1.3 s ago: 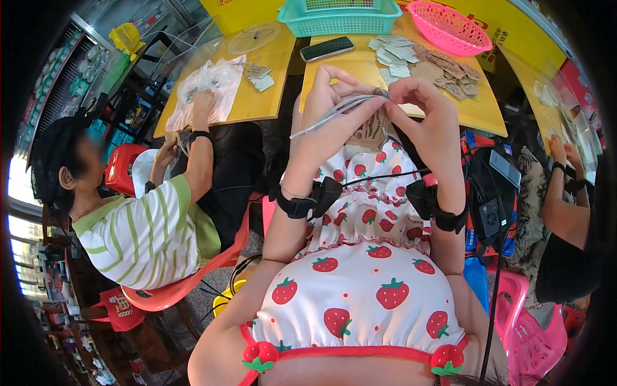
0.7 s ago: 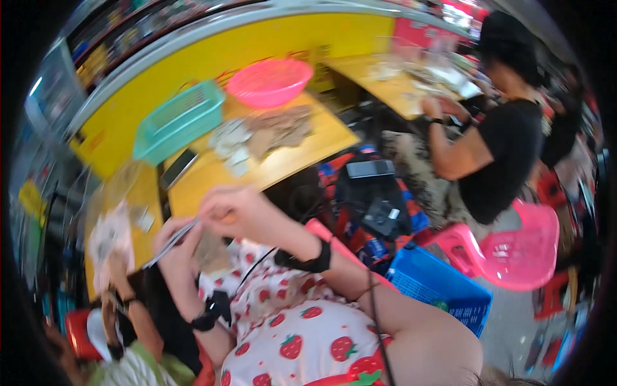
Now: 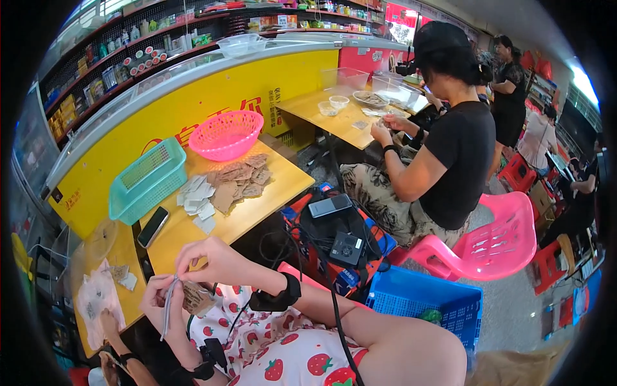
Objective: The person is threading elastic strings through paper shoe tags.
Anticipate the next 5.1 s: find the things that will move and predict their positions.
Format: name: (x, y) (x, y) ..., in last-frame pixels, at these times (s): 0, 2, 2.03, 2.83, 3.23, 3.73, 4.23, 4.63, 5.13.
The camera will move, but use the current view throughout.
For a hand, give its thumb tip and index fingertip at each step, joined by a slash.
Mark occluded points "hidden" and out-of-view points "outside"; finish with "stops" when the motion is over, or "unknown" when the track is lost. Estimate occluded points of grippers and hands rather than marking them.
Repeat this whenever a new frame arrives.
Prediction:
paper tags tied with gray string: (195, 297) (191, 301) (195, 299) (196, 293) (202, 299) (198, 318) (196, 317) (203, 317) (123, 286)
left hand: (178, 284)/(173, 280) (187, 270)/(190, 266) (187, 269)/(190, 265) (167, 272)/(178, 272) (168, 273)/(181, 280) (153, 277)/(167, 284) (138, 283)/(150, 285) (143, 281)/(163, 276) (120, 301)/(110, 296)
right hand: (187, 281)/(184, 275) (196, 275)/(190, 267) (196, 273)/(191, 266) (183, 276)/(180, 273) (193, 290)/(183, 287) (202, 309)/(181, 301) (200, 309)/(182, 302) (209, 310)/(196, 309) (124, 273)/(120, 260)

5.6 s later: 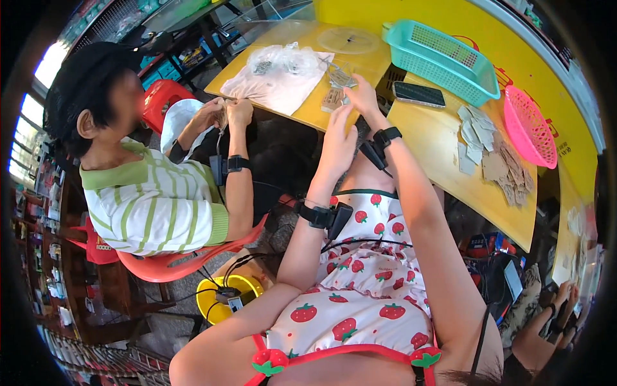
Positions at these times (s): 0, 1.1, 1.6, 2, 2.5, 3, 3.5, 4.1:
paper tags tied with gray string: (334, 97) (349, 99) stops
left hand: (354, 127)/(352, 108) (507, 242)/(534, 230) (520, 254)/(522, 230) (539, 225)/(525, 194) unknown
right hand: (343, 87)/(354, 74) (544, 155)/(556, 148) unknown

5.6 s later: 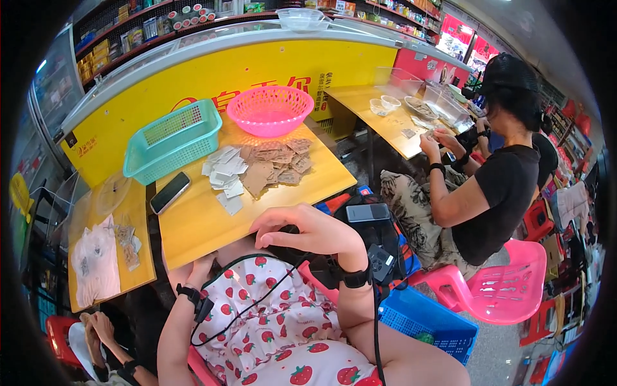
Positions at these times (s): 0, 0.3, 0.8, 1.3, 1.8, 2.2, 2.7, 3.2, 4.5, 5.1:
left hand: (218, 248)/(221, 248) (225, 251)/(225, 254) (219, 254)/(219, 254) (213, 250)/(213, 253) (220, 250)/(219, 250) (211, 265)/(210, 254) (215, 273)/(215, 268) (228, 283)/(226, 279) (212, 271)/(205, 253) (222, 284)/(214, 274)
right hand: (264, 240)/(255, 232) (272, 239)/(262, 231) (262, 245)/(252, 235) (257, 243)/(250, 234) (265, 230)/(264, 229) (264, 227)/(264, 225) (265, 226)/(264, 224) (272, 224)/(270, 223) (260, 227)/(257, 225) (266, 227)/(262, 225)

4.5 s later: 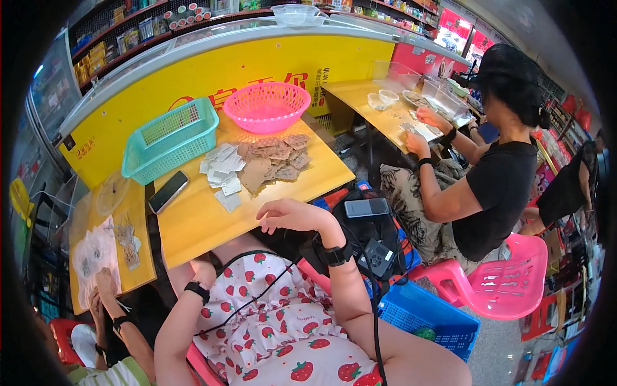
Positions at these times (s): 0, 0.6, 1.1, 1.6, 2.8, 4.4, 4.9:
round pink plastic basket: (266, 106) (266, 106) (266, 106) (266, 106) (264, 103) (489, 289) (459, 302)
left hand: (216, 267)/(209, 249) (225, 279)/(218, 270) (228, 290)/(231, 285) (221, 285)/(218, 272) (258, 118)/(245, 130) (438, 255)/(447, 219) (397, 278)/(413, 241)
right hand: (263, 222)/(261, 221) (269, 223)/(265, 221) (263, 220)/(260, 220) (266, 221)/(264, 222) (292, 190)/(295, 180) (271, 217)/(269, 210) (282, 204)/(280, 201)

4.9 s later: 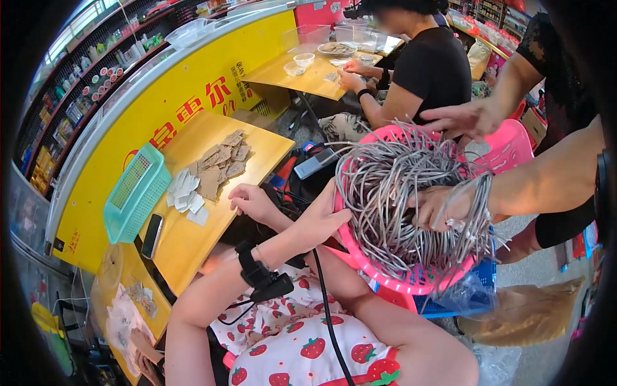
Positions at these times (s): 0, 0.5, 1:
round pink plastic basket: (413, 210) (406, 218) (400, 221)
left hand: (351, 214)/(353, 174) (348, 225)/(351, 187) (336, 230)/(339, 186)

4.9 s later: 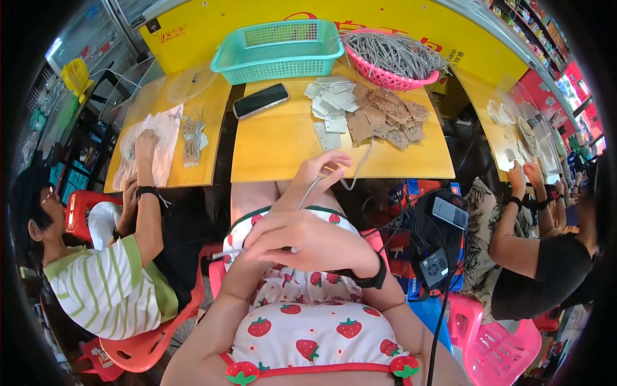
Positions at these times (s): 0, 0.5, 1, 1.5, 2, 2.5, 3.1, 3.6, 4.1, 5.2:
single gray elastic string: (310, 191) (376, 225) (394, 193) (349, 223) (345, 238) (333, 245) (329, 241) (342, 240) (347, 239) (321, 212)
white paper tag: (328, 136) (329, 140) (329, 156) (311, 161) (307, 177) (296, 177) (291, 194) (320, 181) (328, 164) (277, 190)
brown printed paper tag: (361, 126) (361, 126) (362, 126) (355, 151) (356, 149) (312, 172) (298, 190) (326, 179) (337, 164) (287, 188)
left hand: (344, 173)/(347, 158) (331, 156)/(329, 132) (328, 174)/(325, 167) (303, 184)/(301, 173) (293, 194)/(276, 179) (283, 187)/(262, 159) (274, 185)/(254, 150) (296, 174)/(282, 151) outside (283, 221)/(269, 152)
right hand: (266, 258)/(256, 256) (409, 138)/(410, 132) (355, 132)/(374, 125) (367, 145)/(372, 137) (362, 166)/(382, 167) (328, 189)/(329, 195) (311, 209)/(301, 182) (320, 202)/(328, 156) (331, 191)/(343, 145) (297, 212)/(292, 171)

